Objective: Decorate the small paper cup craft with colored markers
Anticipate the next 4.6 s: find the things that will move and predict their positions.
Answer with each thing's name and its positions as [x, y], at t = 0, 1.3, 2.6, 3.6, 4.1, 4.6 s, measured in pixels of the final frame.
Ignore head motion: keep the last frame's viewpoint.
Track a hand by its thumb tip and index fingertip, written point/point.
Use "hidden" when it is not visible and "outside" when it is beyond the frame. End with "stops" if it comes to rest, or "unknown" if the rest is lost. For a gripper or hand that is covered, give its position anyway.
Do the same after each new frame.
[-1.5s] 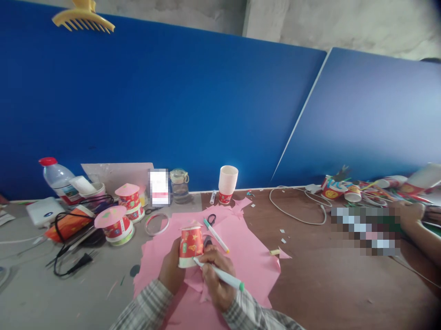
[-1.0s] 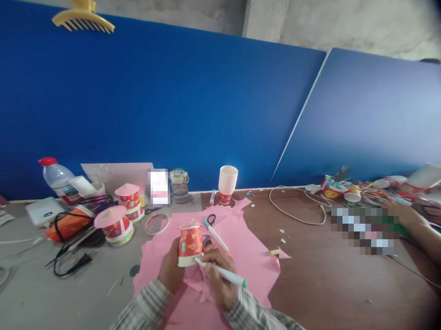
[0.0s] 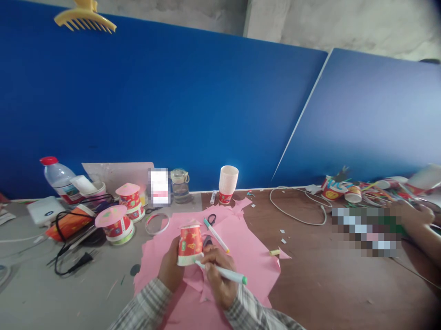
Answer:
white marker with green end: [223, 272] [223, 267] [219, 276] [215, 278] [215, 277] [217, 274]
right hand: [208, 262]/[200, 266] [210, 255]/[204, 257] [205, 267]/[198, 267] [200, 268]/[194, 271] [201, 268]/[194, 270] [204, 265]/[195, 267]

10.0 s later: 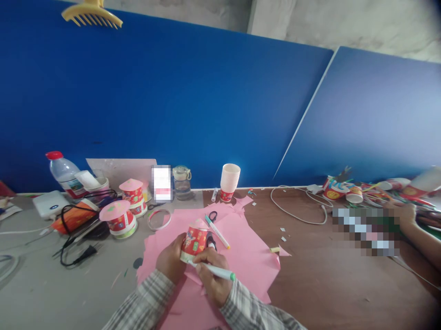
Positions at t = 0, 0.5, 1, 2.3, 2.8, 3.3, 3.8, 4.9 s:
red paper cup craft with pink top: [195, 243] [195, 242] [195, 242] [195, 242] [196, 242] [195, 242] [195, 242] [188, 236]
white marker with green end: [214, 270] [215, 268] [215, 267] [215, 268] [215, 268] [216, 267] [217, 266] [222, 260]
right hand: [200, 262]/[192, 265] [203, 260]/[194, 263] [203, 260]/[195, 264] [201, 260]/[193, 263] [202, 260]/[193, 264] [203, 260]/[195, 262] [205, 259]/[197, 262] [211, 246]/[209, 234]

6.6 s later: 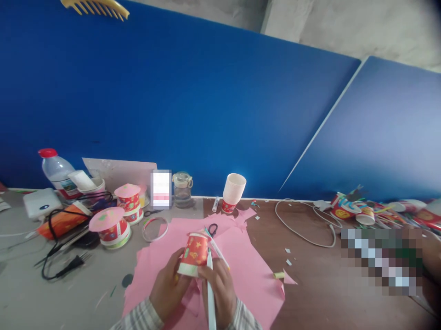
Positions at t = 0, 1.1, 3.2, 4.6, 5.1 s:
red paper cup craft with pink top: [194, 254] [194, 259] [195, 267] stops
white marker with green end: [210, 291] [208, 287] [229, 286] stops
right hand: [201, 275]/[197, 269] [200, 276]/[194, 275] [219, 275]/[209, 270] stops

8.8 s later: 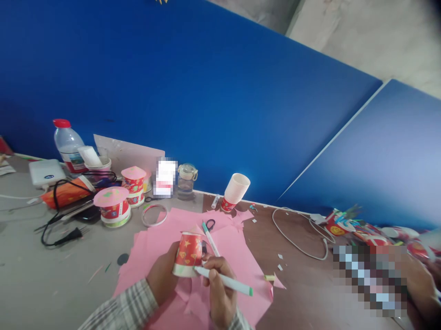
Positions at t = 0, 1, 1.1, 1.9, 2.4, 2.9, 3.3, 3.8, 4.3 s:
white marker with green end: hidden [224, 278] [223, 279] [217, 294] [220, 293] [220, 287] [220, 287] [225, 284] [223, 282]

